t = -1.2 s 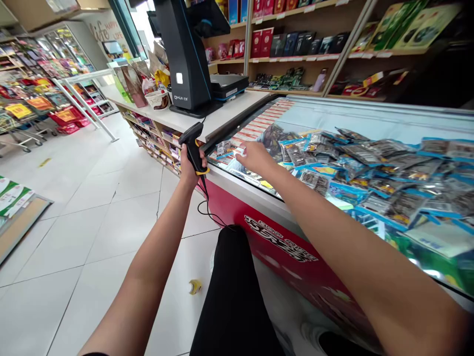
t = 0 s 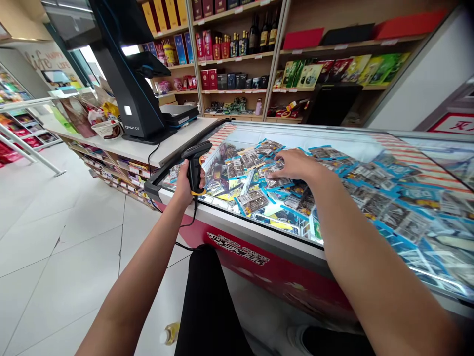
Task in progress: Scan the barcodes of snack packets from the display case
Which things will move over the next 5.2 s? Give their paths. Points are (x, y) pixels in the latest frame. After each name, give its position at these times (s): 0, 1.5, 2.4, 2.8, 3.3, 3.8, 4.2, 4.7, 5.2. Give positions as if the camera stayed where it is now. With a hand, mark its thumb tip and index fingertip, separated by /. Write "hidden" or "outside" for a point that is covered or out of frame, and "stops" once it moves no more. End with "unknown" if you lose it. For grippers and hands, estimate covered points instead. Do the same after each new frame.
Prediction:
black and yellow barcode scanner: (195, 162) (200, 167) (200, 167) (212, 158) (242, 163) (255, 172) (259, 176) (196, 160) (180, 166)
blue-edged clear snack packet: hidden hidden hidden hidden (298, 159) (332, 150) (328, 150) (279, 157) (205, 163)
left hand: (187, 153)/(200, 166) (193, 156)/(206, 169) (194, 156)/(205, 169) (204, 146)/(220, 159) (238, 155)/(249, 166) (251, 168)/(260, 176) (254, 168)/(262, 182) (188, 148)/(204, 158) (170, 157)/(188, 165)
right hand: (266, 176)/(273, 161) (257, 159)/(260, 147) (272, 191)/(269, 176) (286, 174)/(287, 162) (284, 181)/(295, 173) (354, 133)/(313, 134) (347, 136)/(318, 132) (277, 160)/(280, 164) (213, 166)/(215, 171)

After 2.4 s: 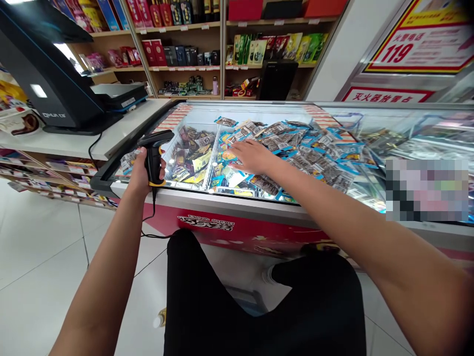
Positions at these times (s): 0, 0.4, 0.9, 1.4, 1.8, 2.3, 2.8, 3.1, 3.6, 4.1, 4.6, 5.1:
black and yellow barcode scanner: (153, 151) (164, 139) (194, 139) (207, 147) (211, 150) (147, 144) (128, 152) (140, 149) (156, 155) (158, 157) (159, 158) (146, 152)
blue-edged clear snack packet: hidden hidden (248, 132) (270, 119) (268, 120) (231, 131) (162, 148) hidden hidden hidden hidden hidden
blue-edged clear snack packet: hidden hidden hidden hidden hidden hidden (220, 121) (220, 121) (223, 128) (212, 111) (207, 122) (204, 133)
left hand: (143, 139)/(161, 153) (151, 126)/(173, 139) (188, 132)/(202, 142) (201, 142)/(214, 150) (204, 142)/(217, 156) (133, 131)/(155, 141) (113, 143)/(138, 150) (128, 141)/(151, 152) (146, 147)/(167, 157) (147, 149)/(168, 157) (148, 151)/(169, 162) (132, 142)/(156, 154)
right hand: (230, 164)/(226, 152) (238, 146)/(240, 136) (239, 154)/(248, 146) (281, 100)/(256, 106) (278, 104)/(260, 104) (229, 135)/(233, 138) (170, 150)/(174, 154) (213, 129)/(219, 120) (222, 137)/(229, 128) (209, 107)/(206, 109) (216, 112)/(200, 120) (208, 123)/(202, 131)

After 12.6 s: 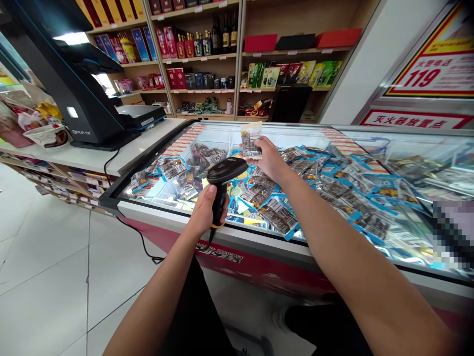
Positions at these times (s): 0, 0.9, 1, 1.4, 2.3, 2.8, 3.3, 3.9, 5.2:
black and yellow barcode scanner: (222, 182) (192, 177) (193, 178) (200, 178) (227, 185) (204, 177) stops
blue-edged clear snack packet: hidden hidden hidden (254, 157) (250, 142) (238, 160) (220, 175) hidden hidden
blue-edged clear snack packet: hidden hidden hidden hidden hidden hidden hidden (261, 164) (241, 150)
left hand: (215, 182)/(226, 192) (183, 176)/(201, 190) (185, 175)/(202, 189) (193, 177)/(208, 184) (222, 185)/(224, 197) (199, 175)/(213, 183) (201, 175)/(210, 187) (206, 175)/(214, 185) (196, 178)/(216, 184)
right hand: (248, 142)/(247, 141) (226, 160)/(227, 155) (242, 158)/(250, 152) (247, 165)/(258, 151) (247, 139)/(247, 139) (232, 158)/(235, 154) (217, 181)/(208, 172) (253, 174)/(263, 162) (239, 142)/(237, 147)

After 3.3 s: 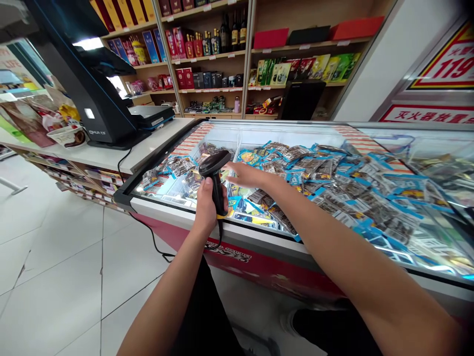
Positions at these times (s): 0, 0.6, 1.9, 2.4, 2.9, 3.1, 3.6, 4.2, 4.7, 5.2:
black and yellow barcode scanner: (215, 175) (219, 176) (216, 177) (215, 177) (216, 176) (217, 176) (219, 176) (231, 182) (234, 184) (214, 176)
blue-edged clear snack packet: hidden (270, 162) (250, 149) (250, 159) (233, 171) (228, 173) hidden hidden hidden hidden
blue-edged clear snack packet: hidden hidden hidden hidden hidden hidden (254, 180) (261, 146) (262, 146) (245, 165)
left hand: (210, 173)/(218, 185) (216, 173)/(223, 183) (205, 176)/(225, 183) (206, 175)/(223, 183) (210, 175)/(223, 187) (211, 175)/(224, 188) (213, 174)/(226, 185) (224, 182)/(236, 191) (228, 179)/(235, 195) (208, 173)/(221, 183)
right hand: (225, 179)/(216, 171) (261, 173)/(273, 161) (248, 140)/(246, 145) (247, 155)/(249, 150) (231, 172)/(227, 162) (227, 173)/(221, 164) (257, 189)/(254, 178) (248, 137)/(249, 144) (252, 130)/(252, 143) (236, 161)/(242, 160)

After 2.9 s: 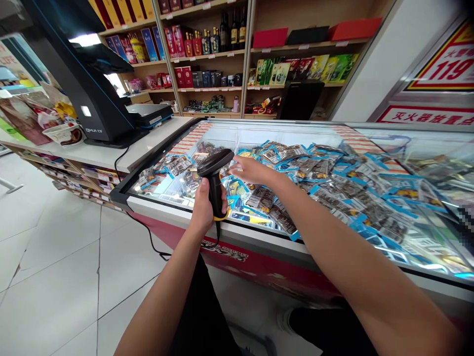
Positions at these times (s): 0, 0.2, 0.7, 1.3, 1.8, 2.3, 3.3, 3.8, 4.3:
black and yellow barcode scanner: (214, 175) (215, 175) (216, 175) (229, 181) (232, 183) (211, 175) (218, 178) (225, 180) (232, 183)
blue-edged clear snack packet: hidden hidden (252, 179) (259, 146) (260, 146) (243, 165) hidden hidden hidden
blue-edged clear snack packet: hidden hidden hidden hidden hidden hidden (288, 155) (287, 143) (251, 142)
left hand: (207, 174)/(221, 186) (208, 173)/(222, 187) (211, 173)/(223, 184) (221, 181)/(233, 190) (226, 178)/(233, 194) (206, 171)/(219, 183) (213, 173)/(224, 185) (220, 179)/(231, 189) (228, 182)/(231, 193)
right hand: (229, 172)/(226, 161) (226, 173)/(219, 164) (255, 189)/(252, 177) (246, 137)/(247, 143) (250, 129)/(251, 142) (234, 160)/(240, 159) (287, 152)/(292, 151) (282, 141)/(298, 116) (251, 140)/(256, 130)

